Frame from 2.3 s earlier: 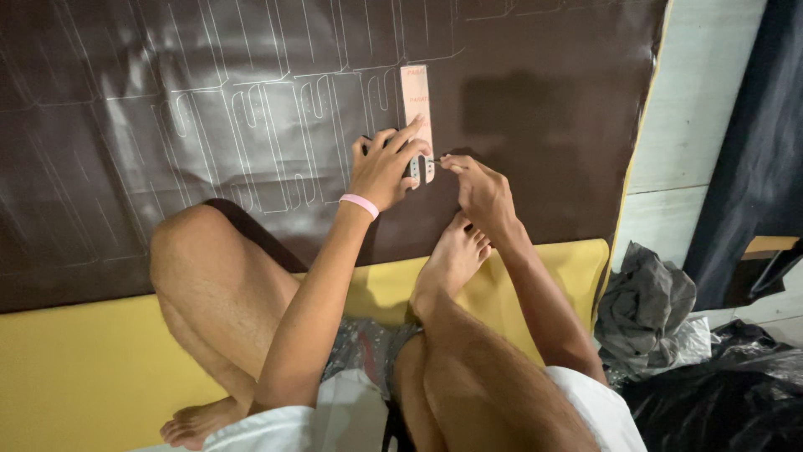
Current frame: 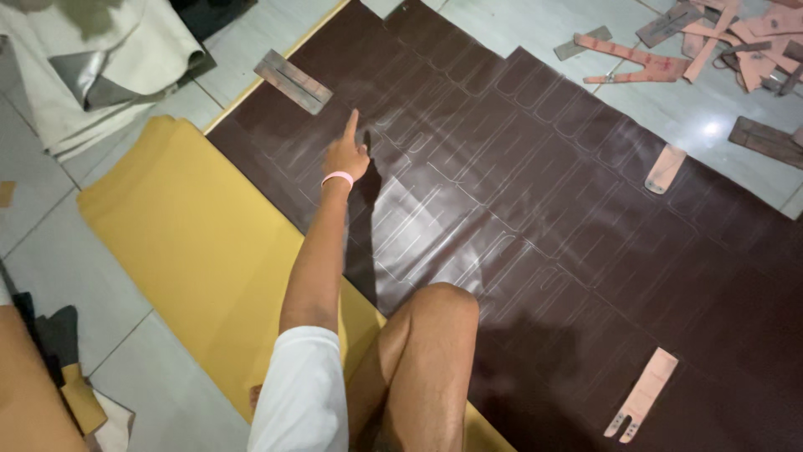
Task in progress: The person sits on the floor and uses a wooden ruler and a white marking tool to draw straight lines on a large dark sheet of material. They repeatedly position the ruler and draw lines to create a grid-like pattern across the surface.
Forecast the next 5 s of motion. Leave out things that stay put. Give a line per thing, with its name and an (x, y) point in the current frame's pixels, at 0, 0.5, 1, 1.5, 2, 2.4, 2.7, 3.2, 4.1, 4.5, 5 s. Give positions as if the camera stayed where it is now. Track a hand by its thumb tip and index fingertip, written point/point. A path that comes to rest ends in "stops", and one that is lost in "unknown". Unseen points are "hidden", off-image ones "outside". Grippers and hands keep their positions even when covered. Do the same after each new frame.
long pink slotted template ruler: (642, 394) (642, 394) (642, 394) (642, 394) (638, 341) (679, 411) (688, 398) (675, 359) (672, 354) (670, 354) (648, 351)
thin marking pen: hidden hidden hidden hidden (675, 437) (694, 437) (708, 437) (733, 437) (733, 433) (730, 434) (685, 406)
left hand: (365, 153)/(356, 111) (391, 174)/(402, 137) (475, 253)/(492, 229) (495, 309)/(523, 297) (558, 365)/(572, 350) (626, 396)/(649, 378) (632, 403)/(645, 378) (621, 377)/(651, 340) (626, 380)/(655, 341) (627, 381)/(654, 341) (614, 379)/(638, 372)

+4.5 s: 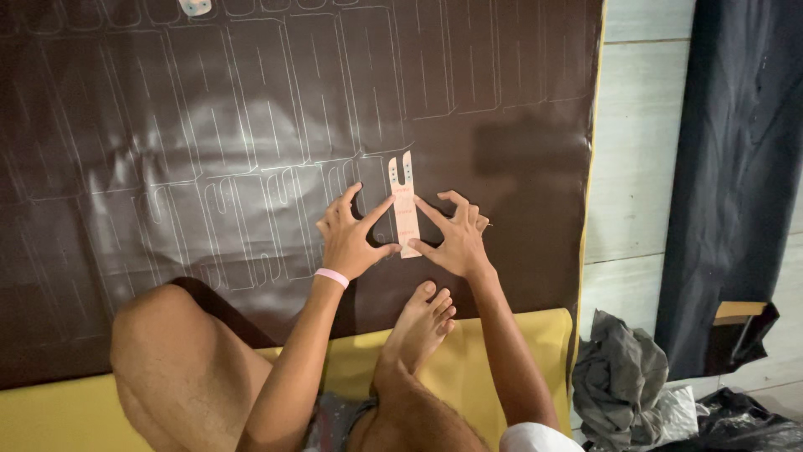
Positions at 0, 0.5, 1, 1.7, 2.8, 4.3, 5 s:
thin marking pen: (488, 225) (444, 237) (399, 249) (403, 155) (420, 244) (414, 161) (401, 165)
left hand: (400, 252)/(392, 201) (406, 246)/(419, 221) (409, 241)/(420, 212) (405, 232)/(400, 195) (400, 221)/(402, 176) (396, 240)/(404, 193) (396, 243)/(406, 197)
right hand: (410, 247)/(417, 203) (466, 181)/(455, 173) (406, 252)/(401, 247) (421, 168)/(406, 160) (430, 259)/(417, 236) (428, 163)/(419, 158) (414, 171)/(400, 165)

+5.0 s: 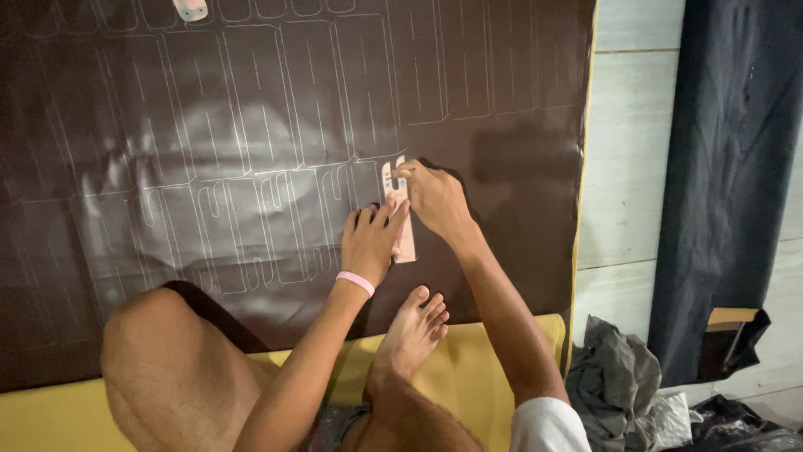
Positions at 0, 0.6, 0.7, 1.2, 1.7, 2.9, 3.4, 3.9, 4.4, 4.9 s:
long pink slotted template ruler: (399, 210) (340, 199) (351, 191) (435, 202) (421, 203) stops
thin marking pen: (399, 172) (501, 180) (513, 208) (518, 234) (504, 233) hidden (420, 248) (426, 153) (448, 228) (436, 258)
left hand: (394, 250)/(404, 203) (347, 205)/(320, 205) (362, 202)/(346, 207) (419, 244)/(409, 193) (418, 248)/(412, 192) (438, 244)/(435, 222) (419, 241)/(426, 215) (443, 231)/(450, 213) (417, 250)/(435, 227) (420, 248)/(435, 224)
right hand: (412, 178)/(399, 173) (516, 193)/(505, 191) (531, 204)/(520, 206) (449, 249)/(453, 213) (436, 252)/(440, 217) (462, 202)/(466, 198) (431, 250)/(423, 249) (452, 163)/(432, 158) (464, 249)/(451, 232) (451, 281)/(442, 267)

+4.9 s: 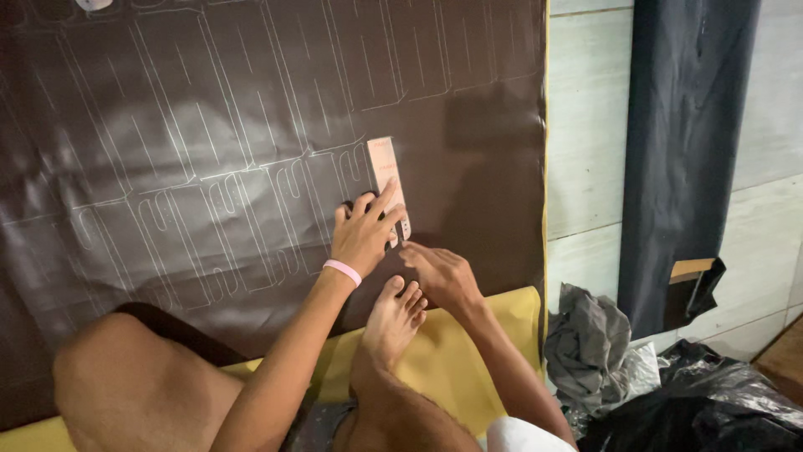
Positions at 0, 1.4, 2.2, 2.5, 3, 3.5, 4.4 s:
long pink slotted template ruler: (388, 190) (388, 190) (386, 188) (387, 188) (378, 195) (53, 118) (53, 118)
thin marking pen: (404, 247) (417, 231) (404, 233) (405, 224) (411, 218) hidden hidden
left hand: (388, 237)/(401, 212) (386, 240)/(398, 213) (389, 246)/(395, 215) (389, 244)/(396, 215) (381, 251)/(395, 205) (67, 36)/outside (287, 128)/(260, 99)
right hand: (421, 269)/(411, 256) (437, 237)/(424, 232) (423, 242)/(408, 234) (423, 237)/(408, 230) (438, 225)/(424, 220) (488, 204)/(499, 192) (391, 151)/(401, 142)

